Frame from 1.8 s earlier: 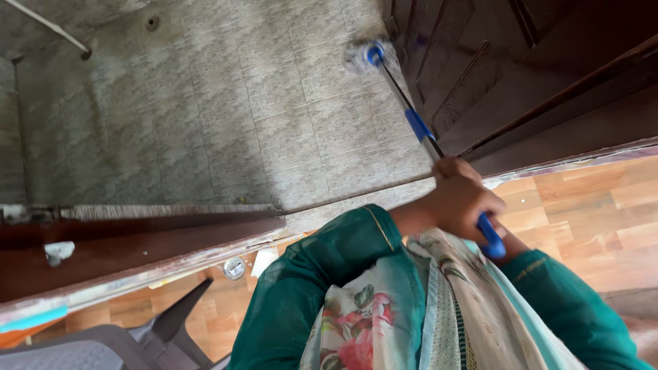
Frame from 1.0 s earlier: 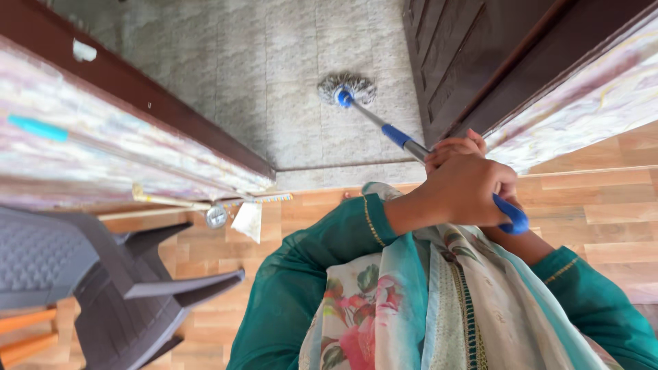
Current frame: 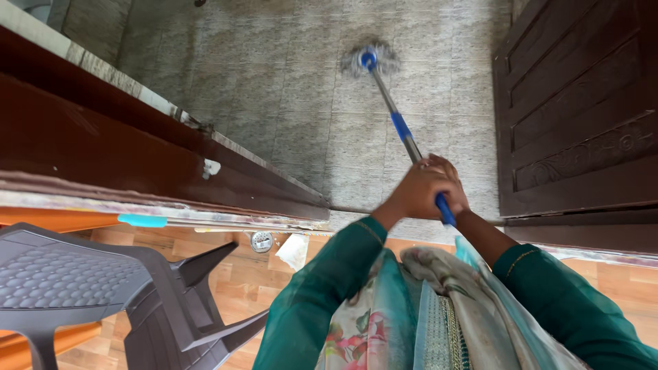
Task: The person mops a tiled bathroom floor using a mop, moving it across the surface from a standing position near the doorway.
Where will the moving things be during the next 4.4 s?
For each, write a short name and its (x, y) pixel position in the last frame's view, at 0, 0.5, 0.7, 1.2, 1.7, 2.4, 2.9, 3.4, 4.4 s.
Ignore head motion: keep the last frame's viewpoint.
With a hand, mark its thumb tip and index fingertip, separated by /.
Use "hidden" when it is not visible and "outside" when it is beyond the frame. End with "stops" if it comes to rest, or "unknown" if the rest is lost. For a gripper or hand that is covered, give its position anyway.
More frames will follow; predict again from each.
string mop with blue and steel handle: (400, 124) (398, 157) (423, 231) (424, 286) (350, 108) (337, 139) (372, 152) (290, 88) (413, 262)
left hand: (454, 214)/(446, 201) (441, 215)/(440, 207) (489, 279)/(481, 265) outside/(564, 345) (414, 157)/(404, 139) (416, 154)/(405, 152) (528, 165)/(503, 144) (360, 120)/(332, 99) (538, 344)/(517, 289)
right hand: (424, 196)/(428, 171) (421, 243)/(417, 221) (468, 312)/(466, 311) outside (402, 166)/(397, 148) (409, 163)/(404, 156) (532, 175)/(532, 159) (338, 112)/(335, 103) outside/(520, 355)

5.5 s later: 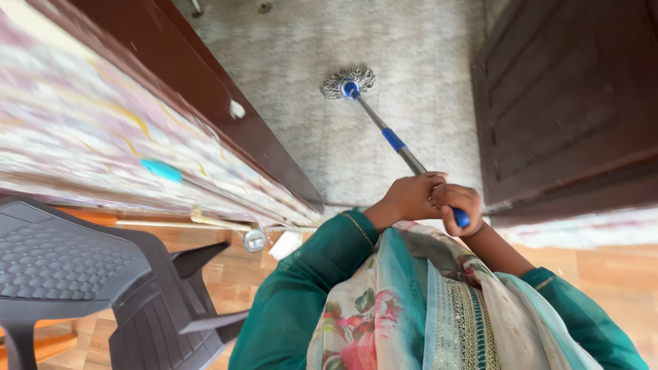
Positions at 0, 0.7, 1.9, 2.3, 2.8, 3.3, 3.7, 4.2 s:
string mop with blue and steel handle: (393, 139) (485, 272) (491, 173) (580, 345) (506, 157) (452, 103) (470, 182) (545, 333)
left hand: (450, 211)/(447, 183) outside (460, 252)/(465, 257) (540, 365)/(562, 315) (528, 239)/(527, 223) (451, 168)/(454, 159) (484, 240)/(482, 236) outside
right hand: (441, 205)/(438, 208) outside (515, 234)/(514, 239) outside (549, 254)/(546, 253) (444, 185)/(450, 172) (488, 286)/(486, 273) outside

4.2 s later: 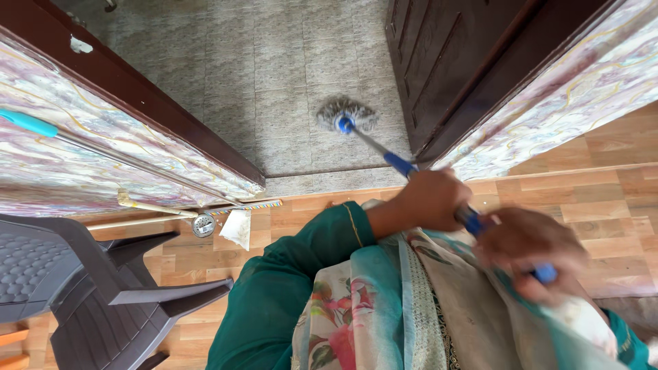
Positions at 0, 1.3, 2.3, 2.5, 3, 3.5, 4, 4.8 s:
string mop with blue and steel handle: (399, 164) (311, 45) (306, 145) (287, 101) (286, 58) (274, 134) (263, 196) (278, 67)
left hand: (462, 220)/(449, 210) (337, 103)/(334, 99) (374, 200)/(355, 197) (345, 157)/(326, 154) (307, 111)/(305, 106) (321, 173)/(309, 172) (327, 247)/(312, 241) (303, 117)/(299, 109)
right hand: (508, 271)/(500, 255) (333, 120)/(332, 104) (372, 274)/(359, 247) (323, 205)/(321, 187) (287, 141)/(297, 138) (297, 219)/(305, 222) (277, 330)/(282, 302) (273, 150)/(276, 136)

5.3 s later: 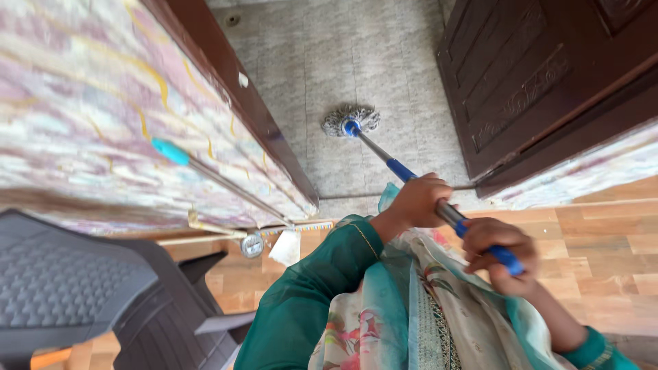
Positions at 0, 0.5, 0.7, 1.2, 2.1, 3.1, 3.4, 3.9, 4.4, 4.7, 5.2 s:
string mop with blue and steel handle: (401, 171) (415, 224) (383, 159) (343, 97) (502, 234) (419, 69) (462, 100) (598, 261) (535, 168) (478, 72) (453, 89)
left hand: (456, 209)/(441, 205) (500, 285)/(468, 274) (445, 205)/(423, 200) (368, 144)/(363, 130) (549, 292)/(534, 283) (422, 121)/(427, 109) (464, 150)/(471, 139) (645, 316)/(631, 303) (572, 226)/(563, 219) (496, 123)/(491, 119) (463, 132)/(460, 128)
right hand: (494, 268)/(472, 270) outside (480, 269)/(478, 260) (358, 167)/(363, 165) outside (419, 139)/(423, 128) (488, 172)/(488, 171) outside outside/(650, 304) (531, 132)/(523, 132) (478, 168)/(480, 152)

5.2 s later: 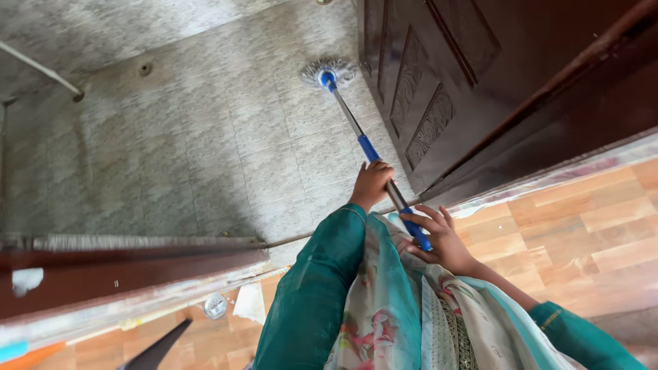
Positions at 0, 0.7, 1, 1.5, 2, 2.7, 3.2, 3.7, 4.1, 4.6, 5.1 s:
string mop with blue and steel handle: (368, 149) outside outside (280, 190) (286, 221) outside (277, 269) (272, 262) outside outside (233, 249)
left hand: (393, 184)/(390, 181) outside outside (326, 213)/(316, 195) (329, 270)/(324, 256) outside (329, 314)/(324, 309) (314, 309)/(309, 308) outside outside (296, 295)/(285, 289)
right hand: (406, 251)/(405, 228) outside outside (317, 291)/(317, 283) (314, 315)/(306, 301) outside outside (312, 369)/(317, 361) outside outside (258, 356)/(269, 346)

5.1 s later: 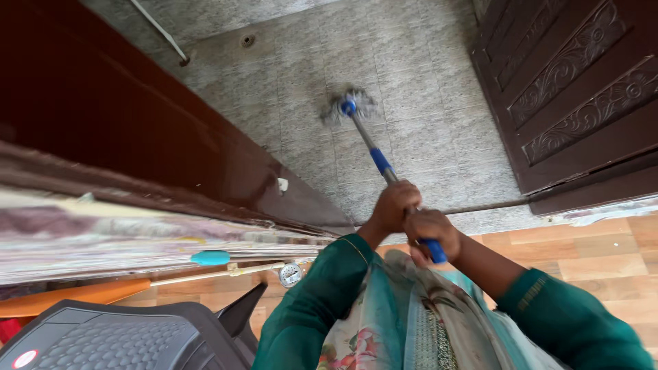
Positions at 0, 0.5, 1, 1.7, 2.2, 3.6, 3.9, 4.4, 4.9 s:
string mop with blue and steel handle: (380, 160) (463, 235) outside (503, 131) (520, 166) (484, 91) (466, 106) (599, 251) outside
left hand: (425, 215)/(415, 209) (508, 285)/(490, 283) outside (544, 205)/(532, 195) (548, 219)/(534, 218) (509, 149)/(507, 144) (477, 158)/(481, 152) (647, 306)/(629, 291) outside
right hand: (406, 248)/(414, 244) (496, 341)/(507, 339) outside (539, 245)/(551, 236) (538, 260)/(548, 259) (512, 173)/(512, 153) (493, 201)/(482, 188) outside outside

